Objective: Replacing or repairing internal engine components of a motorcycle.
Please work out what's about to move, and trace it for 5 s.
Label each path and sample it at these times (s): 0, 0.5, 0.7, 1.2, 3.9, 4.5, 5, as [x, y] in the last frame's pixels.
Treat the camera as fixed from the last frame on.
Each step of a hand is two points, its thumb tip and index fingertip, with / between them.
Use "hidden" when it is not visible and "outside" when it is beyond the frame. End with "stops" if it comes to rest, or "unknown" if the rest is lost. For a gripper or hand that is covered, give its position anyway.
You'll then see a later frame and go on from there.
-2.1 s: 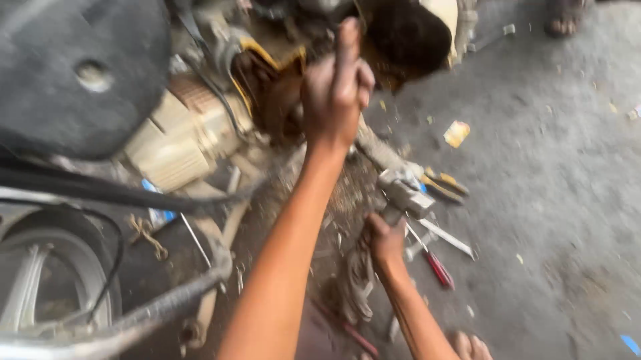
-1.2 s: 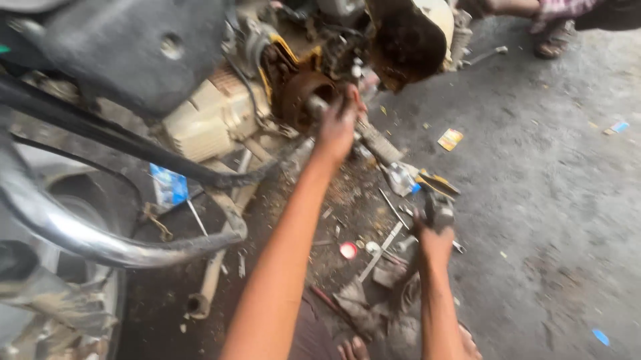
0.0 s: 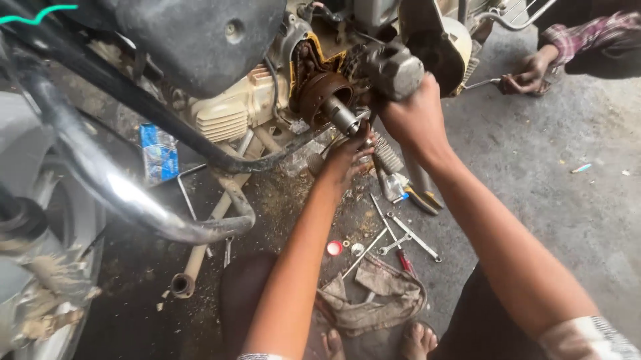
steel sledge hammer: [403, 100] [405, 117] [375, 133] [384, 126] hidden [453, 133] [430, 139]
T-handle socket wrench: [349, 123] [350, 123] [345, 118] [349, 120] hidden [362, 117] [367, 119]
left hand: [366, 130]/[373, 134] [366, 130]/[370, 143] [356, 132]/[359, 148] [360, 138]/[373, 135] unknown
right hand: [364, 87]/[366, 77] [369, 109]/[372, 86] [362, 130]/[373, 128] [366, 125]/[373, 115] unknown

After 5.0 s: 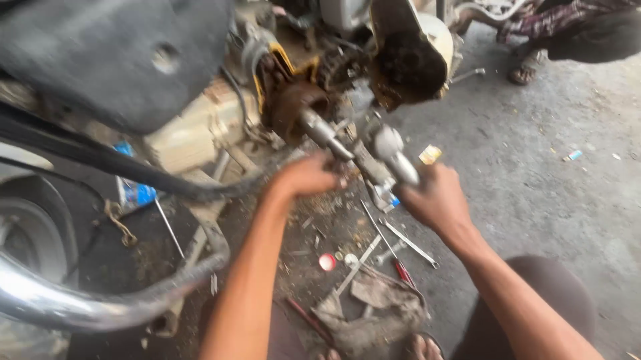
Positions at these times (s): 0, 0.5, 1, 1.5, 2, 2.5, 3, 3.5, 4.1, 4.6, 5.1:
steel sledge hammer: [398, 163] [384, 166] [482, 131] [592, 118] [413, 160] [417, 158] [419, 189] [475, 235] [385, 205] [394, 213] [410, 198]
T-handle socket wrench: [330, 140] [329, 139] [333, 135] [332, 139] [316, 127] [330, 141] [333, 138] [337, 141] [334, 142] stops
left hand: [344, 186]/[344, 169] [337, 181]/[327, 172] [324, 172]/[317, 177] [317, 172]/[310, 181] [360, 128]/[350, 145] [341, 171]/[330, 169] [327, 170]/[327, 179] [325, 169]/[313, 180] [316, 184]/[314, 185] [323, 172]/[325, 188] [338, 168]/[336, 184]
right hand: [402, 182]/[404, 177] [391, 183]/[399, 187] [430, 145]/[434, 145] [507, 117]/[501, 139] [395, 182]/[406, 189] [394, 178]/[398, 181] [385, 190]/[386, 201] [423, 203]/[408, 222] [367, 207]/[361, 217] [363, 213]/[363, 228] [386, 205]/[387, 217]

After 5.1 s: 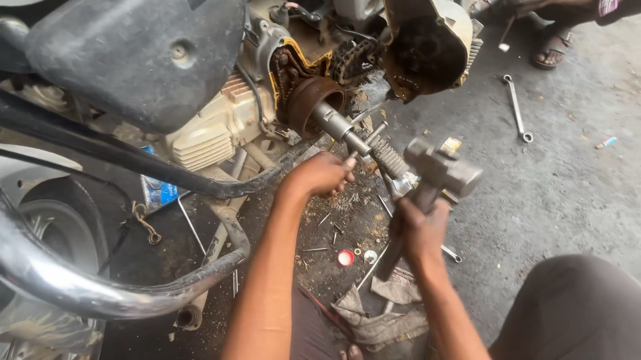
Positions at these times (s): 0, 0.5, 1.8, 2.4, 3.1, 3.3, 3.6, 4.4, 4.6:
steel sledge hammer: [427, 192] [415, 165] [474, 152] [447, 166] [624, 95] [409, 163] [445, 150] [461, 155] [463, 157]
T-handle socket wrench: [348, 135] [347, 135] [346, 131] [345, 139] [352, 139] [341, 122] [328, 134] [335, 135] [333, 137]
left hand: [353, 164]/[352, 180] [354, 156]/[345, 170] [341, 143]/[346, 158] [284, 145]/[297, 155] [270, 164]/[295, 158] [275, 140]/[289, 124] [333, 110]/[321, 107] [332, 103]/[333, 108] [332, 112]/[331, 114]
right hand: [402, 199]/[403, 211] [412, 190]/[420, 195] [448, 165]/[447, 170] [432, 181]/[431, 178] [431, 165]/[433, 171] [405, 202]/[412, 200] [430, 188]/[436, 195] [441, 186]/[436, 187] [441, 188]/[439, 192]

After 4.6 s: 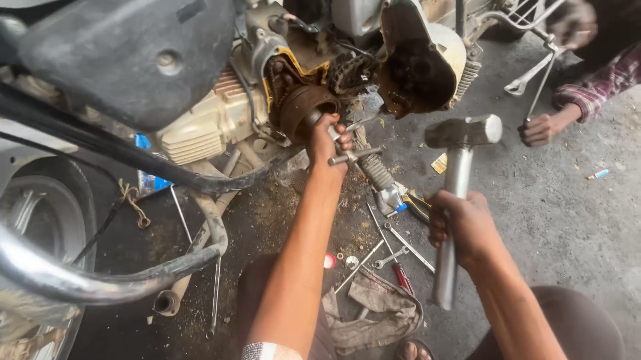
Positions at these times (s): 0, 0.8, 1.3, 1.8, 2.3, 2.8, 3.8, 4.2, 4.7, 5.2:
steel sledge hammer: [458, 172] [460, 158] [488, 152] [484, 149] [396, 192] [458, 157] [574, 153] [392, 174] [457, 175] [388, 185]
T-handle socket wrench: [335, 138] [344, 138] [339, 134] [342, 135] [333, 116] [333, 118] [340, 113] [350, 98] [347, 112] [344, 123]
left hand: [336, 113]/[335, 116] [335, 142]/[328, 168] [340, 136]/[328, 161] [316, 103]/[323, 110] [341, 93]/[322, 79] [363, 82]/[346, 78] [360, 76]/[350, 72] [374, 58]/[364, 60] [383, 72]/[365, 112] [371, 100]/[347, 117]
right hand: [433, 201]/[431, 204] [431, 187]/[430, 194] [449, 177]/[454, 188] [451, 177]/[449, 185] [383, 219]/[390, 223] [431, 176]/[435, 182] [498, 151]/[499, 157] [388, 203]/[389, 209] [414, 183]/[417, 184] [367, 212]/[374, 216]

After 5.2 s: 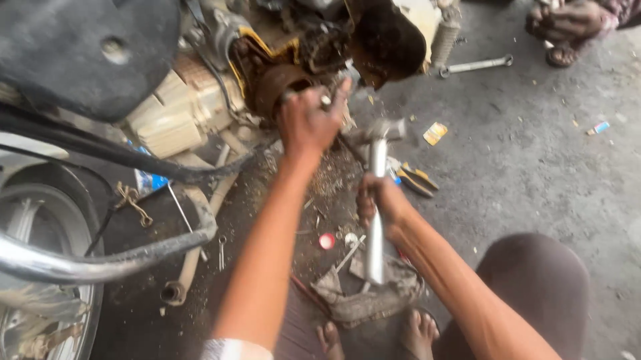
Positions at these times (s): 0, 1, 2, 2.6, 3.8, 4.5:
steel sledge hammer: [378, 165] [417, 229] [409, 183] [453, 190] [382, 137] [382, 129]
T-handle socket wrench: [327, 108] [334, 114] [315, 133] [323, 133] [330, 116] [319, 129]
left hand: [347, 80]/[328, 102] [359, 93]/[328, 114] [329, 140]/[341, 152] [331, 137]/[339, 161] [342, 138]/[343, 153] [329, 140]/[329, 162]
right hand: [360, 195]/[367, 197] [360, 210]/[352, 218] [380, 205]/[383, 216] [397, 175]/[412, 184] [397, 170]/[410, 167] [384, 168]/[389, 164]

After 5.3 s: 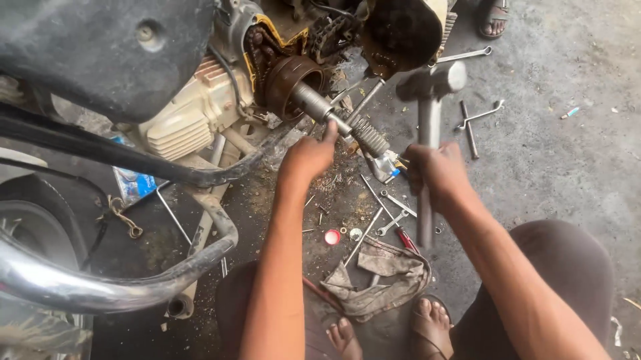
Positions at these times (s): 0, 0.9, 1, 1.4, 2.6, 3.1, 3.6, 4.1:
steel sledge hammer: [429, 120] [408, 230] stops
T-handle socket wrench: [332, 117] [326, 125] [318, 117] [316, 122] [320, 127] [314, 118] [310, 113] [318, 122]
left hand: [330, 124]/[318, 148] [274, 81]/[284, 99] [275, 80]/[286, 95] [280, 85]/[290, 85] [280, 91]/[288, 88] [276, 81]/[282, 81] [275, 80]/[276, 82] [272, 82]/[270, 95]
right hand: [407, 155]/[413, 163] [388, 136]/[403, 115] [332, 121]/[348, 97] [290, 114]/[308, 107] [288, 117]/[309, 116] [288, 112]/[307, 105] [286, 115]/[293, 121] [324, 127]/[346, 95]

